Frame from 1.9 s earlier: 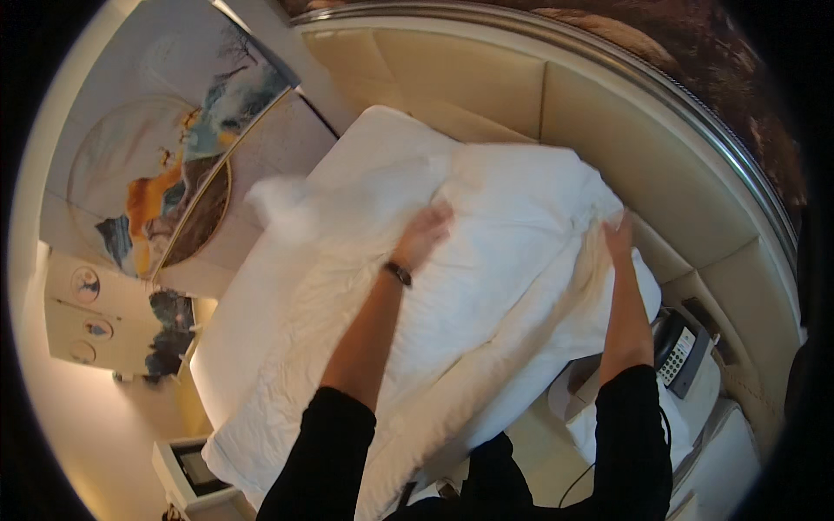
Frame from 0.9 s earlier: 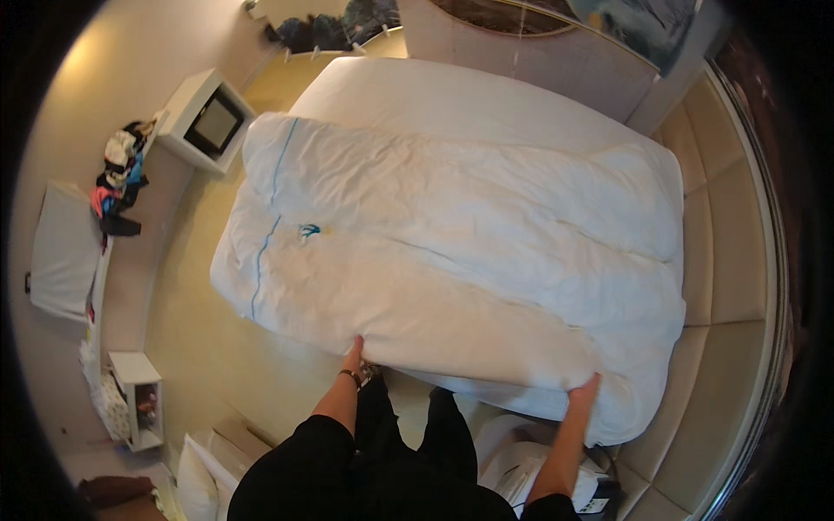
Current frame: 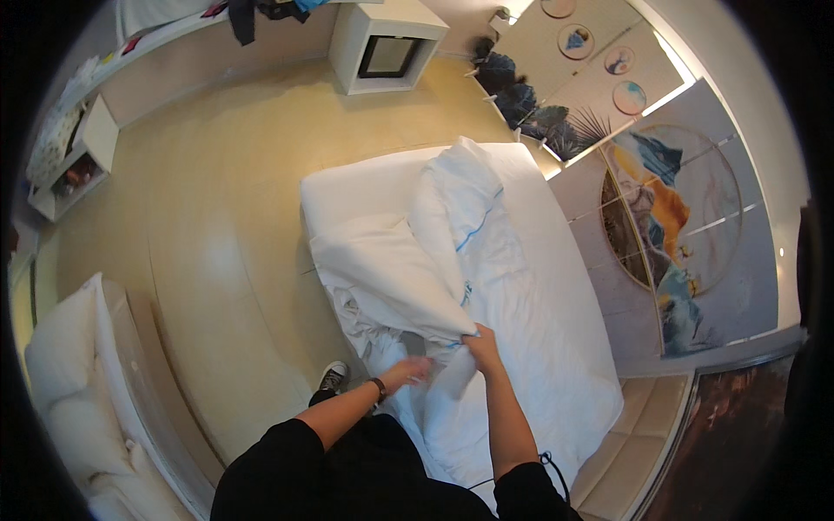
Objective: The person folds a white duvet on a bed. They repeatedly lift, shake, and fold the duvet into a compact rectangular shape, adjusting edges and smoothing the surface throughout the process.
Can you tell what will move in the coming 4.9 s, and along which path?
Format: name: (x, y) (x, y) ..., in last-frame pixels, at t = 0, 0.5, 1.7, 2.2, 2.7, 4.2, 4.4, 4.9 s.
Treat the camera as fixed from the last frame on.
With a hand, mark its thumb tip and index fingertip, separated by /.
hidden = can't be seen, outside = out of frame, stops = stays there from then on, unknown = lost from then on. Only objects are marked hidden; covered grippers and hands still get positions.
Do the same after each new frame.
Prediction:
white duvet in blue-striped cover: (463, 313) (488, 303) (483, 285) (467, 271) (475, 256) (518, 266) (520, 283) (506, 354)
left hand: (419, 361)/(422, 355) (384, 229)/(391, 222) (408, 292)/(395, 269) (410, 262)/(417, 271) (422, 227)/(416, 217) (429, 217)/(441, 230) (426, 214)/(437, 228) (421, 261)/(431, 282)
right hand: (465, 337)/(463, 326) (552, 350)/(540, 337) (445, 259)/(479, 248) (449, 276)/(464, 260) (475, 268)/(470, 265) (453, 269)/(474, 263) (450, 284)/(460, 279) (387, 346)/(398, 340)

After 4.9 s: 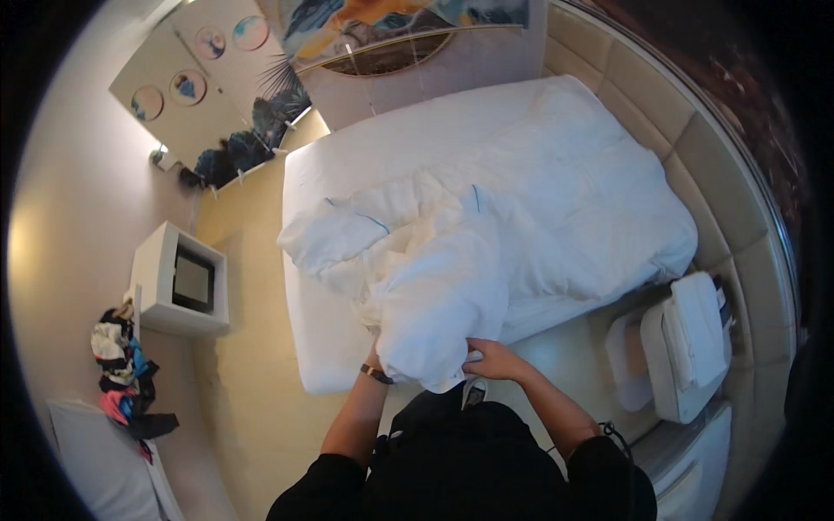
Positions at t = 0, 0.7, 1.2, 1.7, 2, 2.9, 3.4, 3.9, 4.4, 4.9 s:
white duvet in blue-striped cover: (495, 241) (497, 243) (420, 263) (447, 253) (446, 243) (446, 257) (387, 243) (398, 227) (364, 183) (297, 115)
left hand: (389, 318)/(410, 309) (416, 362)/(431, 361) (388, 339)/(404, 336) (370, 355)/(390, 361) (373, 319)/(388, 318) (359, 384)/(364, 380) (275, 368)/(279, 368) (256, 324)/(261, 324) (280, 233)/(289, 203) (227, 172)/(248, 171)
right hand: (465, 361)/(462, 346) (498, 346)/(486, 338) (454, 383)/(478, 351) (423, 417)/(428, 397) (412, 425)/(411, 397) (389, 383)/(391, 387) (317, 306)/(325, 307) (322, 243)/(342, 251) (321, 257)/(332, 250) (263, 164)/(289, 154)

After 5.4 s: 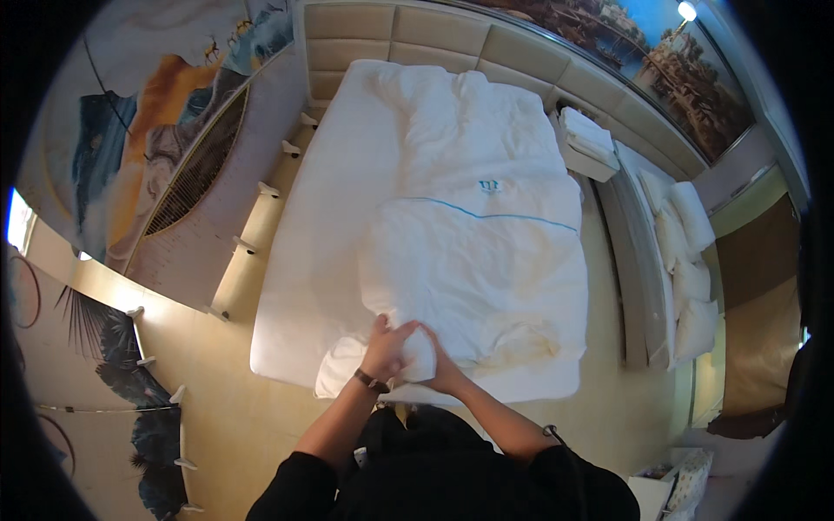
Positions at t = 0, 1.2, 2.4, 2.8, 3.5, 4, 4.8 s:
white duvet in blue-striped cover: (469, 221) (542, 212) (469, 212) (480, 201) (509, 225) (519, 226) (441, 244)
left hand: (412, 324)/(406, 315) (414, 288)/(421, 289) (404, 375)/(388, 375) (438, 343)/(437, 348) (487, 314)/(476, 301) (447, 332)/(445, 340) (307, 346)/(304, 347)
right hand: (408, 374)/(421, 323) (621, 248)/(623, 241) (397, 278)/(414, 255) (541, 238)/(531, 239) (515, 332)/(546, 326) (521, 313)/(520, 312) (388, 366)/(396, 371)

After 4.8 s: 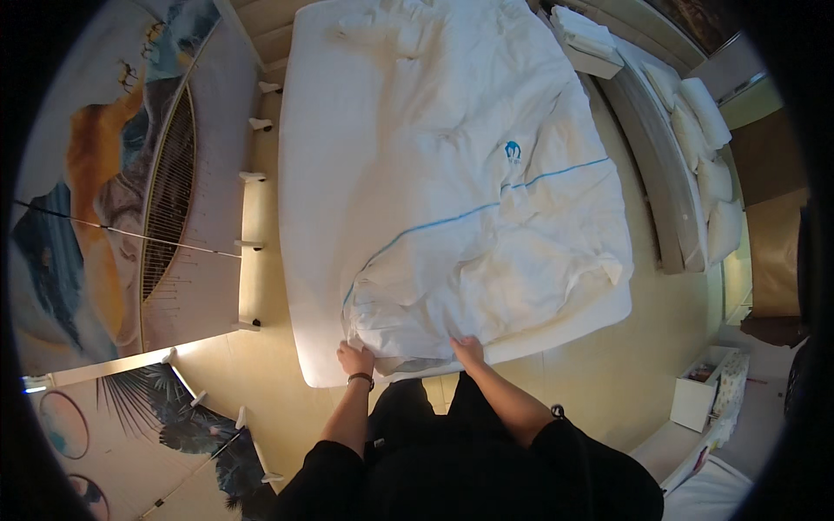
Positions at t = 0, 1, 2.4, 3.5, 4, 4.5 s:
white duvet in blue-striped cover: (476, 189) (484, 192) (504, 210) (479, 222) (516, 178) (509, 133)
left hand: (359, 344)/(355, 345) (365, 307)/(373, 314) (320, 349)/(337, 346) (333, 349)/(304, 314) (371, 309)/(376, 292) (343, 169)/(358, 143)
right hand: (451, 341)/(460, 341) (418, 321)/(425, 312) (359, 368)/(345, 364) (418, 284)/(425, 274) (520, 282)/(514, 277) (514, 166)/(510, 168)

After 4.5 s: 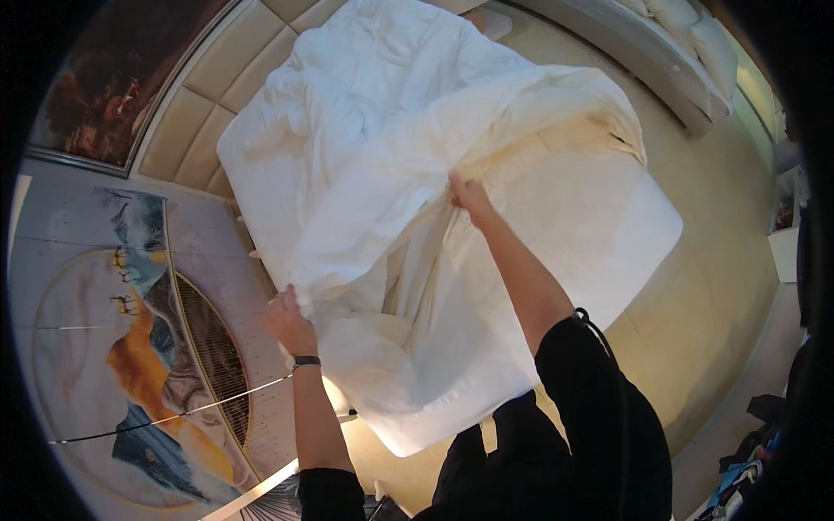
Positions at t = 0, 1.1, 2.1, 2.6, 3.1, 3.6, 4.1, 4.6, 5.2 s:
white duvet in blue-striped cover: (410, 163) (441, 191) (451, 208) (431, 201) (427, 241) (410, 284) (416, 267) (457, 233) (475, 194)
left hand: (294, 310)/(288, 286) (505, 391)/(507, 385) (380, 324)/(336, 331) (399, 437)/(401, 417) (403, 442)/(394, 444) (396, 433)/(405, 428) (386, 450)/(375, 453) (426, 411)/(424, 397) (399, 400)/(393, 396)
right hand: (446, 183)/(446, 187) (509, 252)/(528, 224) (655, 320)/(658, 322) (516, 265)/(510, 270) (524, 319)/(516, 317) (507, 355)/(503, 352) (489, 393)/(493, 388) (508, 342)/(490, 335) (583, 224)/(579, 216)

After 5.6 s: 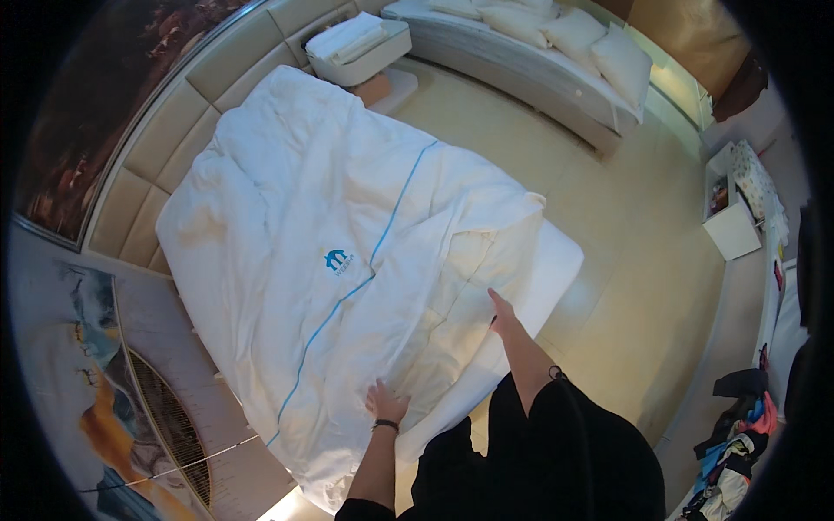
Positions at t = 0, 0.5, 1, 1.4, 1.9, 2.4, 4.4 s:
white duvet in blue-striped cover: (345, 267) (370, 231) (382, 218) (371, 230) (383, 248) (390, 255) (381, 298)
left hand: (408, 398)/(377, 379) (413, 316)/(402, 314) (449, 303)/(440, 295) (402, 298)/(401, 284) (502, 364)/(492, 353) (488, 385)/(489, 384) (436, 414)/(438, 420)
right hand: (486, 291)/(483, 294) (462, 261)/(462, 256) (446, 259)/(438, 254) (492, 296)/(485, 285) (560, 336)/(567, 334) (576, 267)/(581, 268) (569, 262)/(564, 254)

